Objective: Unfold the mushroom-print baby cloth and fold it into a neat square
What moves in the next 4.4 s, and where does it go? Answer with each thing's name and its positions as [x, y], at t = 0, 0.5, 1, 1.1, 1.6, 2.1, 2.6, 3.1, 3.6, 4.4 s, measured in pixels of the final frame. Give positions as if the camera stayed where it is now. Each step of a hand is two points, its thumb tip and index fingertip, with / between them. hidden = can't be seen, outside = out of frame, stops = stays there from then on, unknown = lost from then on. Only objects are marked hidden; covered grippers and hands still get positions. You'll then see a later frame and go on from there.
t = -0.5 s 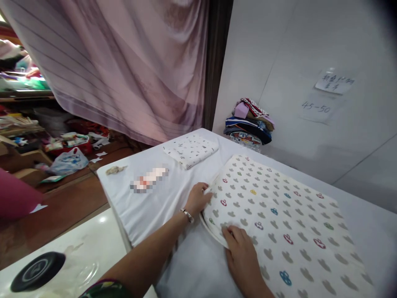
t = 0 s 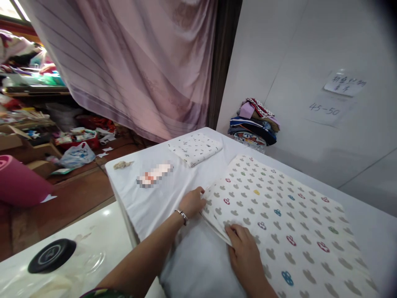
left hand: [202, 200]/[204, 194] [203, 200]/[200, 197] [212, 188]/[210, 186] [214, 187]/[211, 186] [208, 184]/[208, 186] [213, 185]/[210, 185] [216, 188]/[216, 189] [214, 185]/[213, 185] [211, 186]/[210, 185] [205, 184]/[205, 182]
right hand: [236, 244]/[224, 229] [233, 243]/[223, 229] [226, 246]/[218, 233] stops

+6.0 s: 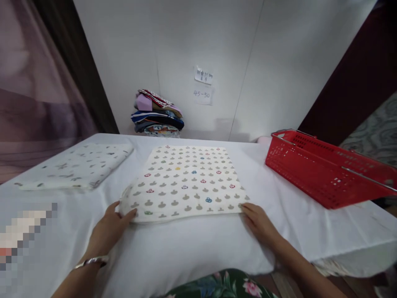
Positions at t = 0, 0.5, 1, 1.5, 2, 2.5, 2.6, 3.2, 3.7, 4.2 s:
right hand: [247, 216]/[241, 208] [254, 206]/[254, 208] [249, 199]/[255, 208] [248, 194]/[252, 204] [249, 193]/[253, 203] [247, 195]/[251, 204] stops

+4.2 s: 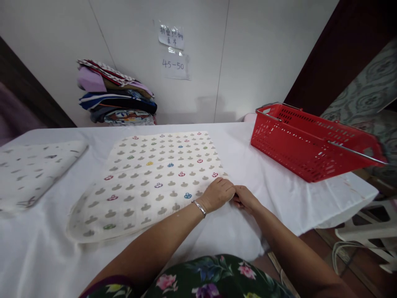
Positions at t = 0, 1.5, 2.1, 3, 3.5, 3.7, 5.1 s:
left hand: [232, 190]/[230, 194] [217, 205]/[219, 203] [213, 202]/[215, 200] [212, 201]/[212, 203] [211, 204]/[211, 207] [211, 204]/[211, 207] [214, 212]/[212, 212]
right hand: [230, 188]/[234, 195] [236, 200]/[230, 196] [230, 199]/[227, 199] [232, 200]/[225, 200] [232, 204]/[225, 204] [232, 205]/[225, 203] [223, 207]/[218, 209]

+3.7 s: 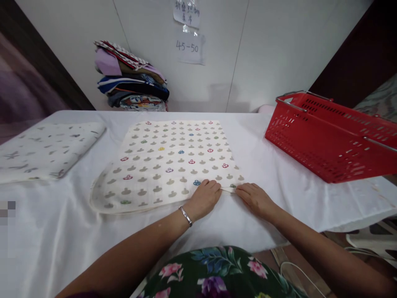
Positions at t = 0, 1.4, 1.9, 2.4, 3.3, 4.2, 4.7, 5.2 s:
left hand: [219, 193]/[219, 196] [221, 200]/[220, 201] [221, 199]/[218, 198] [217, 198]/[217, 197] [216, 201]/[216, 201] [194, 197]/[200, 196] [196, 200]/[198, 200] [194, 200]/[197, 200]
right hand: [241, 196]/[234, 194] [231, 197]/[225, 198] unknown

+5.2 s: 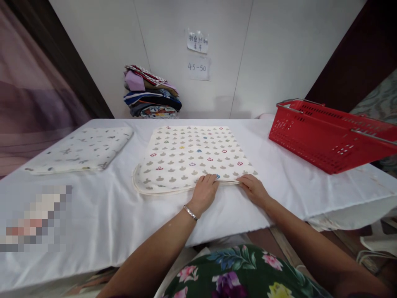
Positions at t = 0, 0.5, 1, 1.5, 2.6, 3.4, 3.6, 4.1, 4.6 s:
left hand: [215, 184]/[217, 185] [215, 185]/[216, 187] [217, 188]/[217, 193] [217, 191]/[219, 193] [213, 189]/[215, 189] [175, 192]/[180, 192] [163, 192]/[170, 188] [134, 182]/[132, 182] [138, 186]/[134, 185]
right hand: [241, 183]/[236, 181] [241, 183]/[236, 180] [241, 184]/[235, 181] [241, 186]/[235, 184] [223, 191]/[217, 190] [219, 194]/[212, 188] stops

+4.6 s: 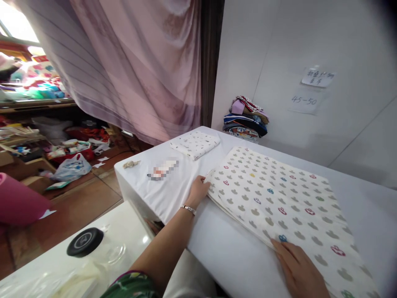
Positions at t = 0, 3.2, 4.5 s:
cream mushroom-print baby cloth: [272, 196] [265, 190] [265, 190]
left hand: [209, 184]/[207, 181] [242, 214]/[250, 218] [221, 202]/[230, 204]
right hand: [281, 260]/[274, 243] [274, 243]/[270, 238] [271, 258]/[269, 242]

